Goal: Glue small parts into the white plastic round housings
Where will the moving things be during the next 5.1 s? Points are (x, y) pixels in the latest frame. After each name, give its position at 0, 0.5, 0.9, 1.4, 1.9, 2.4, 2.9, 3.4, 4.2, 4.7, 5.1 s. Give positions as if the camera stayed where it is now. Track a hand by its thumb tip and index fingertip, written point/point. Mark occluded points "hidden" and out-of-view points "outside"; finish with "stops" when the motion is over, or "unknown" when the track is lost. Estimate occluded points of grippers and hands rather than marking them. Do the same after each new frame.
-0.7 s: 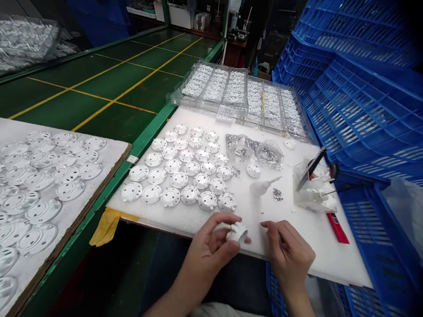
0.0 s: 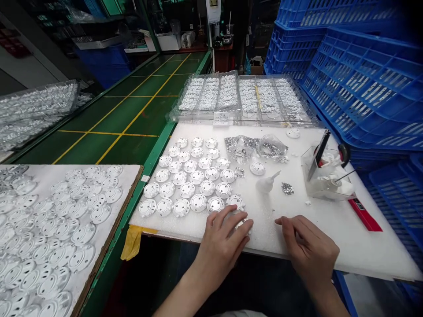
white round plastic housing: (239, 225) (232, 216) (234, 213) stops
white round plastic housing: (258, 168) (258, 168) (258, 168) (258, 168) (258, 168) (258, 168) (257, 164) (275, 249) (282, 242) (280, 238) (284, 241)
left hand: (243, 233)/(257, 224) (223, 228)/(243, 217) (228, 220)/(236, 203) (235, 182)/(243, 175) (236, 184)/(246, 187) (250, 168)/(256, 168) (255, 171)/(261, 160) (281, 232)/(288, 251) (286, 242)/(291, 238) (282, 241)/(290, 235) (285, 239)/(293, 239)
right hand: (280, 218)/(278, 226) (283, 218)/(279, 226) (284, 219)/(282, 228) (286, 218)/(282, 227) (289, 219)/(287, 231) (289, 221)/(288, 232) (288, 221)/(286, 233) (291, 223)/(284, 231) (285, 186)/(284, 194) (289, 203)/(290, 209) (301, 214)/(300, 218)

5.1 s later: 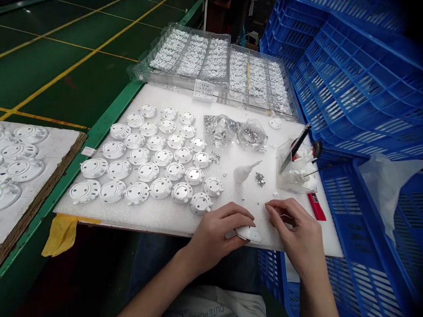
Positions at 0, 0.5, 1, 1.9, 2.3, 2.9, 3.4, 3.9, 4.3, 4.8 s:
white round plastic housing: (248, 233) (246, 229) (245, 226) (246, 231) (251, 223) (253, 224) (255, 241) (237, 246) (238, 230) (239, 227)
translucent glue bottle: (243, 173) (243, 173) (243, 173) (243, 173) (243, 173) (243, 173) (243, 173) (243, 173) (303, 191) (293, 197)
left hand: (250, 232)/(257, 231) (245, 224)/(256, 226) (248, 223)/(253, 225) (247, 227)/(252, 230) (256, 233)/(256, 218) (259, 236)/(260, 223) (263, 268)/(264, 234) (235, 250)/(234, 235) (235, 224)/(235, 222) (240, 221)/(236, 221)
right hand: (268, 206)/(266, 209) (259, 202)/(259, 206) (258, 225)/(256, 229) (255, 229)/(252, 216) (258, 225)/(259, 223) (257, 223)/(258, 223) (256, 230)/(257, 229) (235, 179)/(245, 176) (295, 196)/(290, 195) (312, 182)/(295, 203)

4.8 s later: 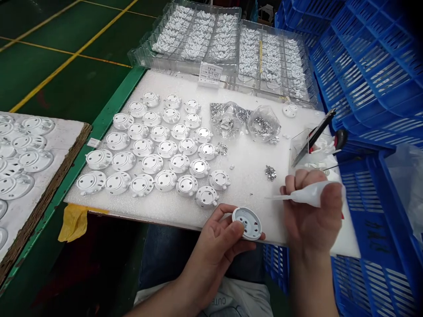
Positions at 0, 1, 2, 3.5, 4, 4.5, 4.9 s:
white round plastic housing: (247, 224) (251, 227) (251, 228) (242, 229) (243, 231) stops
translucent glue bottle: (312, 195) (313, 227) (314, 227) (260, 159) stops
thin metal rod: (329, 168) (329, 168) (329, 168) hidden (335, 171) (294, 222) (276, 217)
left hand: (248, 219)/(243, 217) (257, 225)/(244, 218) (257, 224)/(244, 218) (240, 227)/(239, 222) (241, 226)/(239, 222) (244, 230)/(239, 224) (247, 230)/(240, 224)
right hand: (339, 177)/(311, 200) (298, 211)/(308, 239) (296, 211)/(304, 238) unknown

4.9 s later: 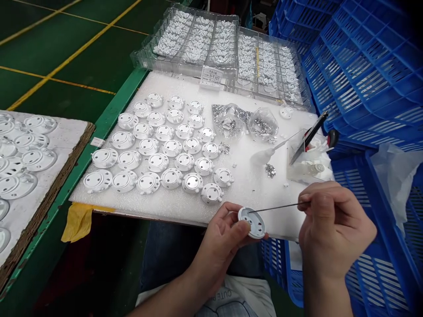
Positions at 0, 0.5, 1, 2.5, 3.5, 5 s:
white round plastic housing: (251, 223) (252, 221) (254, 219) (260, 220) (260, 221) (259, 232)
translucent glue bottle: (262, 157) (262, 157) (262, 157) (327, 216) (322, 213) (250, 146)
thin metal rod: (280, 207) (306, 185) (327, 167) stops
left hand: (255, 219)/(246, 217) (255, 215)/(248, 216) (257, 215)/(252, 210) (260, 213)/(272, 215) (256, 214)/(269, 215) (261, 233)/(269, 230)

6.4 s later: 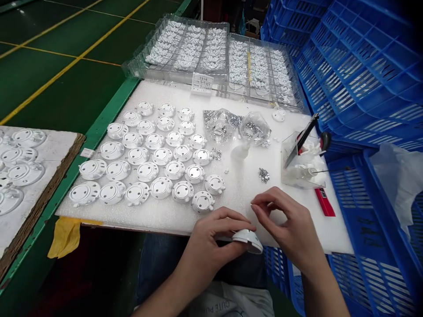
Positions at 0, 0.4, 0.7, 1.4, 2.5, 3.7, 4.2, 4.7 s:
thin metal rod: (319, 173) (319, 173) (319, 173) (319, 173) (320, 215) hidden (317, 173) (317, 173)
left hand: (251, 244)/(263, 232) (251, 245)/(264, 233) (250, 250)/(264, 236) (259, 245)/(266, 229) (258, 246)/(264, 230) (257, 244)/(262, 227) (258, 238)/(261, 223) (261, 240)/(266, 224)
right hand: (252, 204)/(252, 210) (261, 225)/(252, 227) (263, 229)/(255, 228) (356, 184)/(366, 180) (380, 195)/(361, 216) unknown

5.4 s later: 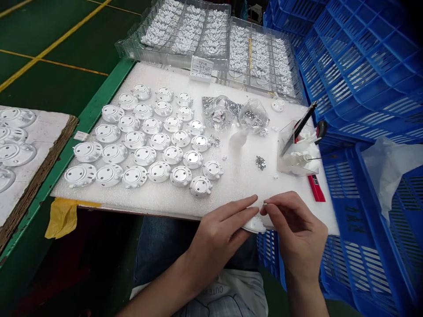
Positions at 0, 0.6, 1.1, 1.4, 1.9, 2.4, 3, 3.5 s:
white round plastic housing: (254, 224) (244, 205) stops
left hand: (249, 221)/(262, 211) (242, 199)/(248, 200) (239, 200)/(246, 201) (239, 199)/(246, 201) (238, 200)/(246, 204) (240, 200)/(247, 203) stops
right hand: (265, 203)/(264, 207) (257, 211)/(257, 211) (251, 209)/(250, 209) stops

